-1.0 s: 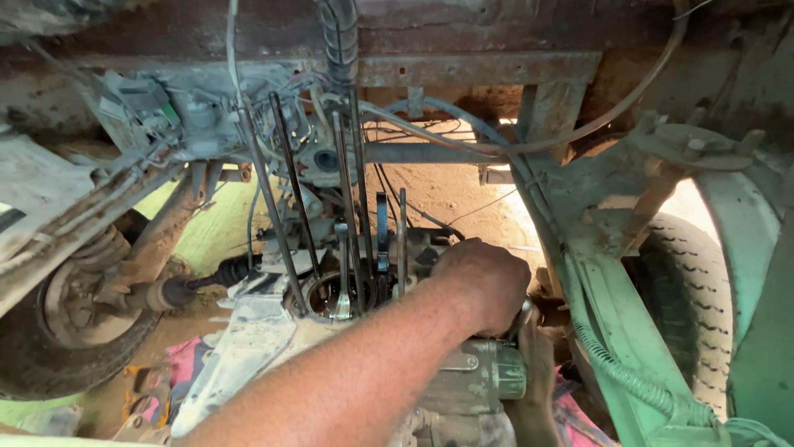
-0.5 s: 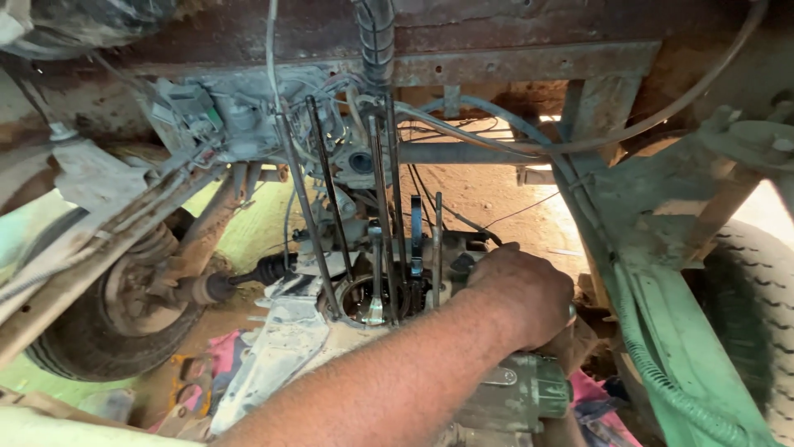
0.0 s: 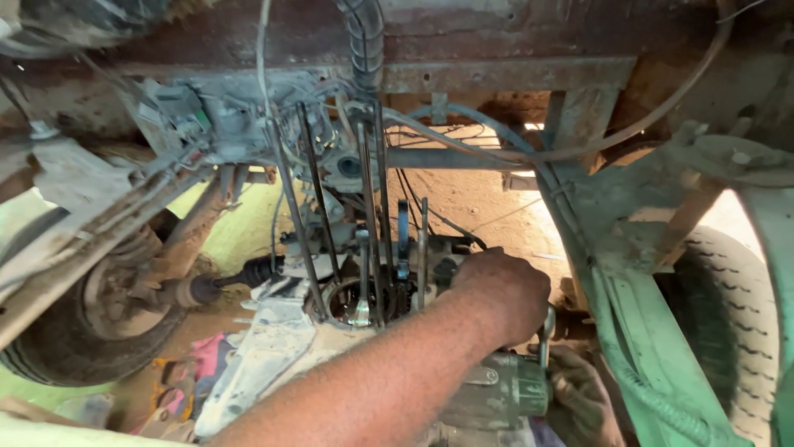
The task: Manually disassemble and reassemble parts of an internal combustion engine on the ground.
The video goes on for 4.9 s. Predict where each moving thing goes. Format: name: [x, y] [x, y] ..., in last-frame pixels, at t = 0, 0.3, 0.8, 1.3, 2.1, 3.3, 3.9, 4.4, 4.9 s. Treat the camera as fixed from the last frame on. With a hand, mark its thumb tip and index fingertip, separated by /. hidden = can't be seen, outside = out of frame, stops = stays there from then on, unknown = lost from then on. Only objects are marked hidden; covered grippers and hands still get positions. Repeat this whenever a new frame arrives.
ratchet wrench with socket: [546, 333] [547, 330] [559, 326] [538, 312] [542, 312] [546, 282] [550, 274] [551, 297] [549, 311]
left hand: [520, 317]/[506, 313] [522, 315]/[508, 309] [517, 328]/[514, 322] [509, 312]/[495, 297] [518, 319]/[495, 301] [512, 323]/[501, 306] [510, 310]/[504, 298] [503, 313]/[504, 303] [506, 315]/[499, 303]
right hand: [556, 377]/[540, 347] [536, 391]/[530, 356] [538, 300]/[541, 253] [545, 354]/[544, 348] [563, 327]/[546, 329] [563, 312]/[550, 279] [559, 310]/[554, 280] [570, 310]/[557, 301] [574, 313]/[552, 298]

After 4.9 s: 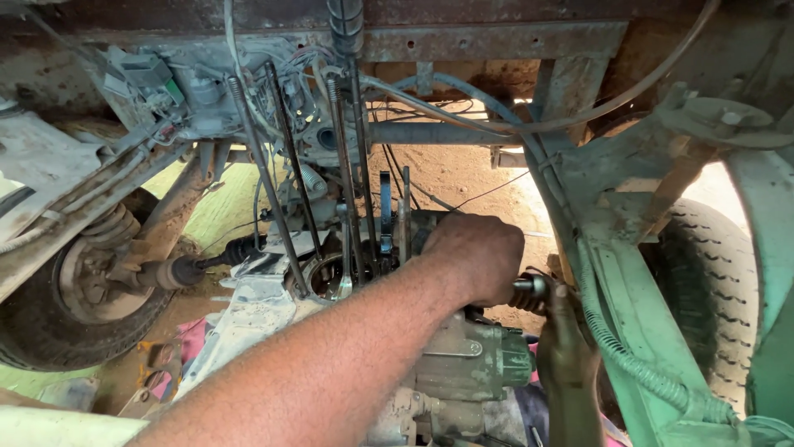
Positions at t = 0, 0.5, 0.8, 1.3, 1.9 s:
left hand: [495, 292]/[487, 280] [489, 289]/[482, 284] [491, 293]/[484, 287] [505, 306]/[488, 290] [489, 294]/[477, 286]
right hand: [562, 289]/[540, 274] [566, 302]/[551, 295] [556, 309]/[551, 282] [553, 300]/[544, 271] [550, 303]/[553, 278]

